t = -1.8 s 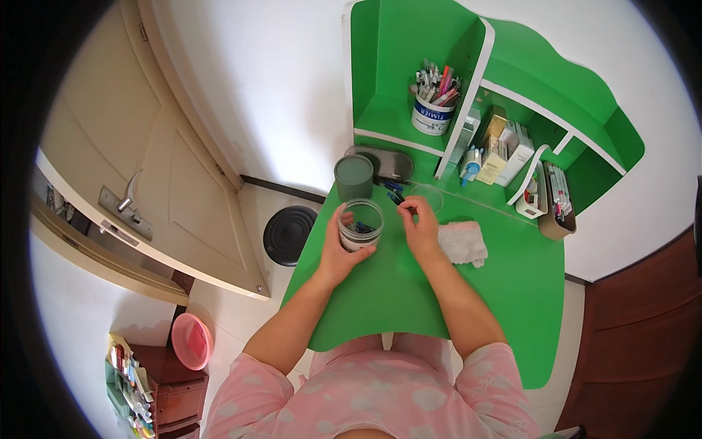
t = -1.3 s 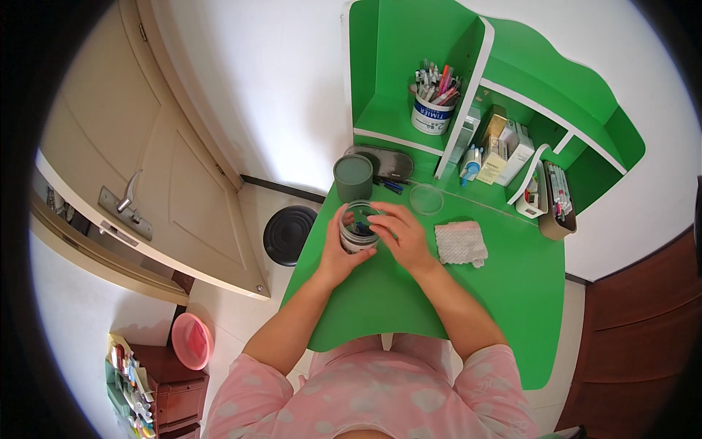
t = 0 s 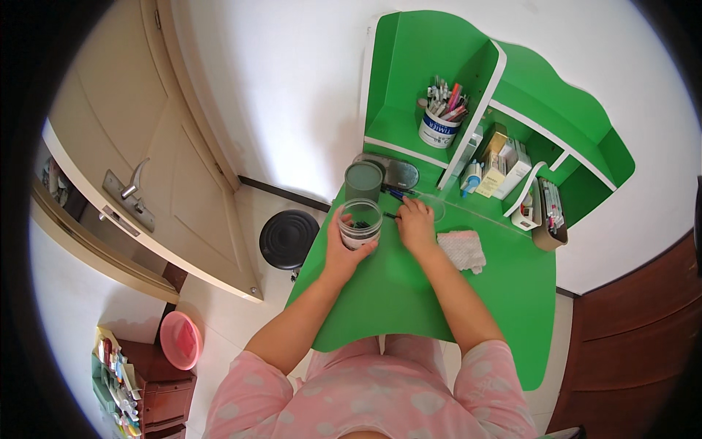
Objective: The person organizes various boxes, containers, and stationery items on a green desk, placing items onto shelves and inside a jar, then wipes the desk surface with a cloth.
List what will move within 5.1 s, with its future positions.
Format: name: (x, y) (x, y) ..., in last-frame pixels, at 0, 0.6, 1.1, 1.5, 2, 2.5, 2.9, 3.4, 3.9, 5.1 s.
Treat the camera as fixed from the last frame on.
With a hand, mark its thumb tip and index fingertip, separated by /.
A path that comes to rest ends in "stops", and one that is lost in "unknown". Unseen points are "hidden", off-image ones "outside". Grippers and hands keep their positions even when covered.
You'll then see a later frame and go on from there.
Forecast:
clear plastic jar with label: (360, 225) (362, 224) (365, 227) (372, 230) (377, 234) (375, 235) (373, 233) (370, 230) hidden (357, 230)
bunch of blue ink cartridges: (397, 195) (393, 202) (403, 225) (406, 230) (408, 213) (379, 235) (378, 230) (376, 227) hidden (363, 226)
left hand: (374, 244)/(341, 209) (377, 246)/(344, 210) (379, 250)/(348, 210) (383, 255)/(355, 211) (386, 259)/(362, 213) (386, 260)/(363, 214) (385, 258)/(360, 212) (381, 254)/(354, 212) unknown
right hand: (397, 221)/(400, 213) (396, 212)/(399, 207) (408, 232)/(412, 228) (409, 239)/(415, 234) (407, 217)/(411, 209) (388, 235)/(385, 229) (389, 230)/(389, 223) (410, 202)/(410, 194) (389, 196)/(379, 181) (398, 204)/(389, 195)

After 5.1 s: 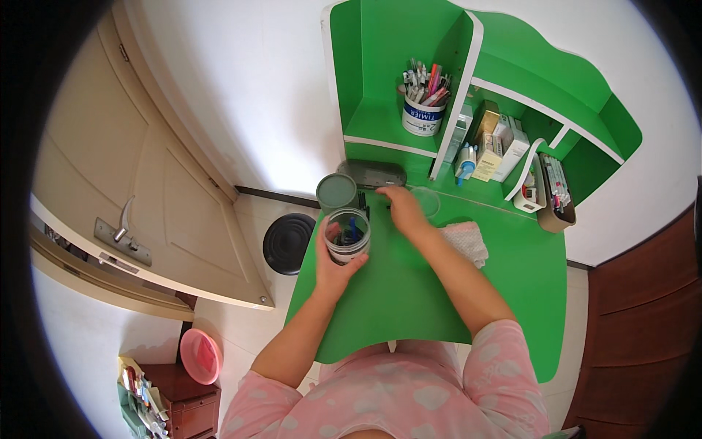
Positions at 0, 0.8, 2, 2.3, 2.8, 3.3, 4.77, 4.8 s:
clear plastic jar with label: (347, 236) (338, 233) (283, 229) (293, 229) (316, 230) (329, 233) (343, 236) (343, 236)
bunch of black ink cartridges: (364, 203) (364, 203) (364, 203) (364, 203) (364, 203) (342, 222) (390, 296) (392, 294)
left hand: (366, 258)/(327, 220) (358, 253)/(317, 218) (295, 235)/(256, 223) (311, 238)/(268, 222) (338, 248)/(290, 220) (351, 253)/(304, 218) (363, 259)/(319, 218) (364, 259)/(321, 218)
right hand: (390, 201)/(378, 192) (373, 214)/(361, 198) (393, 213)/(383, 200) (407, 217)/(405, 210) (407, 214)/(404, 210) (368, 208)/(376, 203) (414, 260)/(421, 256) (414, 260)/(422, 256)

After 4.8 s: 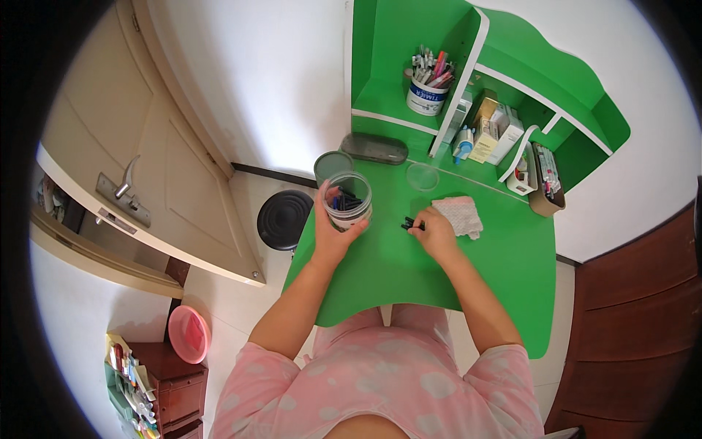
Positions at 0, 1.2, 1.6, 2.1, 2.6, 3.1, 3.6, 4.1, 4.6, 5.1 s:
clear plastic jar with label: (348, 200) (373, 215) (375, 214) (372, 227) (373, 225) (377, 219) (375, 213) (425, 188) (432, 195) (431, 202)
clear round jar lid: (422, 177) (422, 177) (422, 177) (422, 177) (422, 177) (421, 175) (425, 172) (459, 197) (457, 188) (440, 192)
bunch of black ink cartridges: (411, 224) hidden (427, 215) (386, 216) (383, 216) (382, 216) (388, 209) (440, 183) hidden hidden
left hand: (366, 223)/(326, 183) (381, 241)/(356, 190) (383, 242)/(360, 191) (386, 248)/(370, 197) (385, 247)/(371, 198) (383, 246)/(365, 195) (385, 239)/(361, 193) (430, 213)/(411, 165) (436, 219)/(423, 172) (438, 221)/(428, 177)
right hand: (412, 231)/(420, 227) (407, 236)/(410, 221) (419, 217)/(420, 213) (380, 212)/(382, 204) (377, 218)/(379, 210) (415, 186)/(439, 163) (414, 186)/(442, 160) (452, 216)/(467, 173) (450, 208)/(458, 164) (442, 214)/(435, 172)

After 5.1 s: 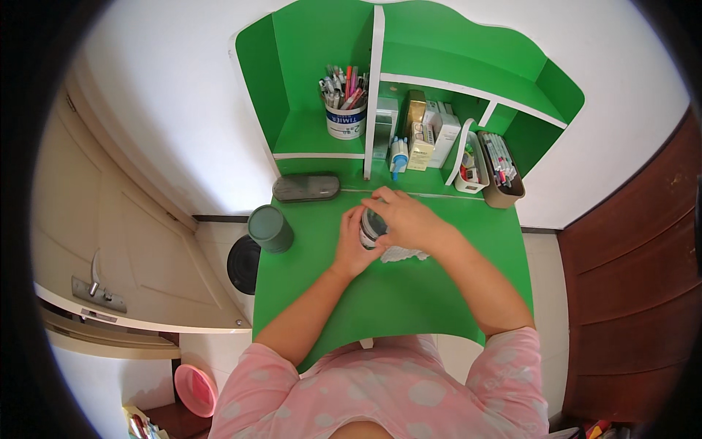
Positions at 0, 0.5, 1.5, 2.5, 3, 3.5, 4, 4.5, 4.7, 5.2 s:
clear plastic jar with label: (373, 229) (377, 222) (377, 228) (344, 220) (354, 213) (351, 214) (311, 151) (291, 124) (292, 116) (292, 116)
clear round jar lid: (377, 221) (378, 214) (382, 212) (348, 211) (360, 202) (358, 199) (318, 136) (291, 112) (293, 100) (293, 100)
gray translucent glasses case: (306, 188) (306, 188) (306, 188) (311, 187) (315, 193) (308, 147) (280, 165) (282, 167) (288, 163) (282, 144)
left hand: (385, 246)/(364, 205) (385, 249)/(365, 206) (383, 245)/(373, 199) (304, 195)/(313, 175) (313, 205)/(318, 179) (312, 172)/(304, 131) (282, 144)/(281, 148) (285, 150)/(287, 155) (289, 145)/(287, 150) (282, 139)/(281, 148)
right hand: (384, 243)/(367, 202) (362, 233)/(382, 204) (366, 224)/(395, 193) (351, 239)/(362, 200) (359, 231)/(372, 200) (357, 220)/(372, 191) (324, 164)/(348, 138) (309, 149)/(332, 121) (313, 171)/(327, 139) (285, 178)/(295, 152)

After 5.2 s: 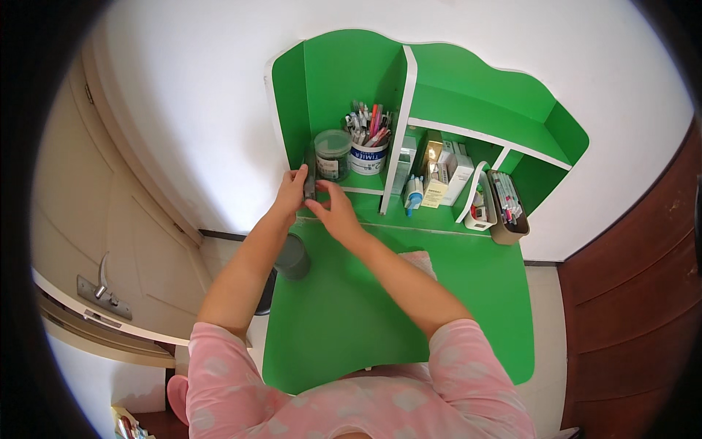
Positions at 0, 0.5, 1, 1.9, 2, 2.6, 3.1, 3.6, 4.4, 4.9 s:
dark green cylindrical container: (293, 257) (293, 257) (293, 257) (330, 249) (344, 244) (345, 170) (333, 161) (335, 155) stops
gray translucent glasses case: (309, 173) (307, 160) stops
white and pink cloth: (418, 264) (418, 264) (418, 264) (418, 264) (418, 264) (418, 264) (418, 264) (418, 264) (497, 274) (509, 256)
left hand: (307, 167)/(304, 175) (306, 179)/(301, 172) (290, 202)/(282, 189) (337, 267)/(310, 228) (343, 262)/(322, 223) (337, 195)/(323, 165) (341, 203)/(332, 175) (348, 206)/(339, 179) (373, 272)/(371, 255) (372, 273)/(371, 259)
right hand: (308, 206)/(319, 182) (330, 192)/(335, 176) (330, 200)/(334, 177) (329, 267)/(344, 240) (334, 260)/(351, 234) (346, 194)/(366, 169) (343, 193)/(344, 177) (371, 241)/(364, 234) (490, 264)/(489, 254) (501, 253)/(513, 244)

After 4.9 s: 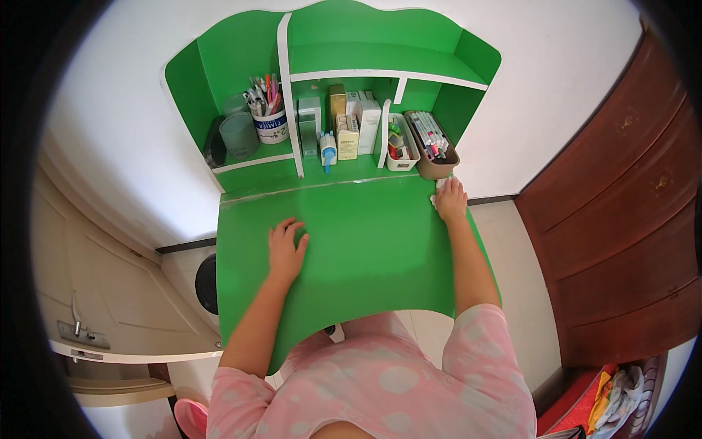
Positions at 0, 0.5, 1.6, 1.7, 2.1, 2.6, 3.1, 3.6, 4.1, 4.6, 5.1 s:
white and pink cloth: (443, 191) (424, 191) (467, 247) (472, 256) (389, 260) (459, 288) (455, 236) (339, 193) (331, 185) (239, 206) (225, 263)
left hand: (304, 238)/(299, 225) (308, 238)/(302, 225) (305, 238)/(303, 229) (305, 238)/(303, 229) (306, 236)/(303, 229) (303, 236)/(302, 229) (307, 236)/(304, 229) (308, 238)/(307, 231) (306, 237)/(306, 231) (254, 238)/(251, 229) (222, 271)/(215, 262)
right hand: (438, 190)/(449, 180) (417, 189)/(431, 180) (456, 254)/(462, 235) (462, 262)/(471, 244) (382, 279)/(387, 253) (446, 302)/(453, 280) (449, 239)/(456, 222) (339, 200)/(340, 180) (332, 203)/(332, 180) (245, 231)/(237, 209) (239, 291)/(222, 275)

